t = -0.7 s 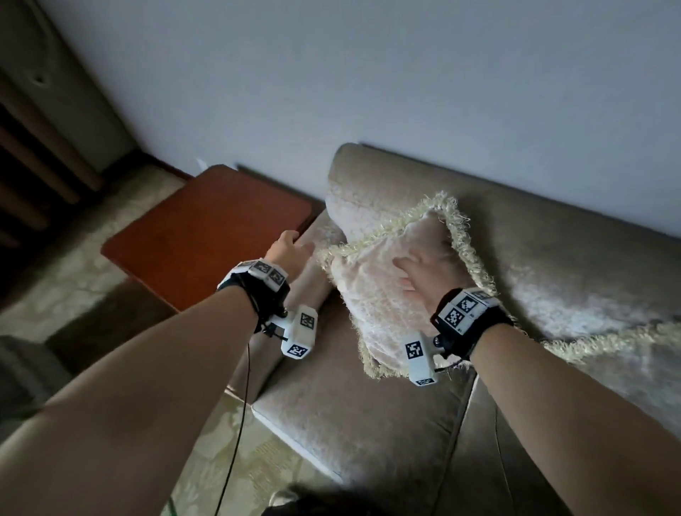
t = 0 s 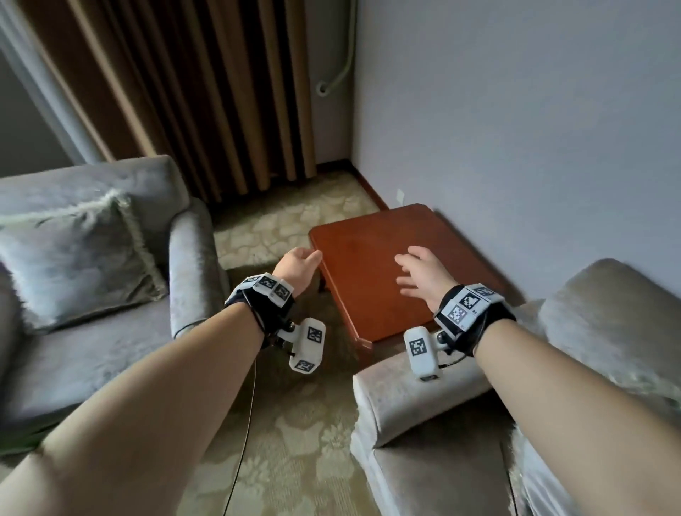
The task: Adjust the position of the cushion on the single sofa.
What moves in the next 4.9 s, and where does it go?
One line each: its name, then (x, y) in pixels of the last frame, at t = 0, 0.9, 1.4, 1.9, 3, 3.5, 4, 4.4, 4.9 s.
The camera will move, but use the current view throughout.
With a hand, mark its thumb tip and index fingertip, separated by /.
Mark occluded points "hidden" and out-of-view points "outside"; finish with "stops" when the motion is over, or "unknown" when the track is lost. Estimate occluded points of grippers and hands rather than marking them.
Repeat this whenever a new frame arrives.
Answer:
taupe velvet cushion with cream fringe: (77, 262) (77, 262) (77, 262) (77, 262) (93, 255) (61, 245) (69, 245) stops
left hand: (319, 250)/(314, 255) (41, 244)/(34, 249) outside outside (49, 243)/(40, 245) (5, 242)/outside (11, 259)/(7, 261) (7, 256)/outside (5, 251)/(11, 263)
right hand: (396, 255)/(406, 247) (111, 223)/(117, 218) (59, 221)/(67, 223) (70, 236)/(77, 241) (118, 270)/(125, 277) (109, 249)/(117, 249) (119, 236)/(121, 234) (115, 233)/(128, 225) (111, 235)/(121, 232)

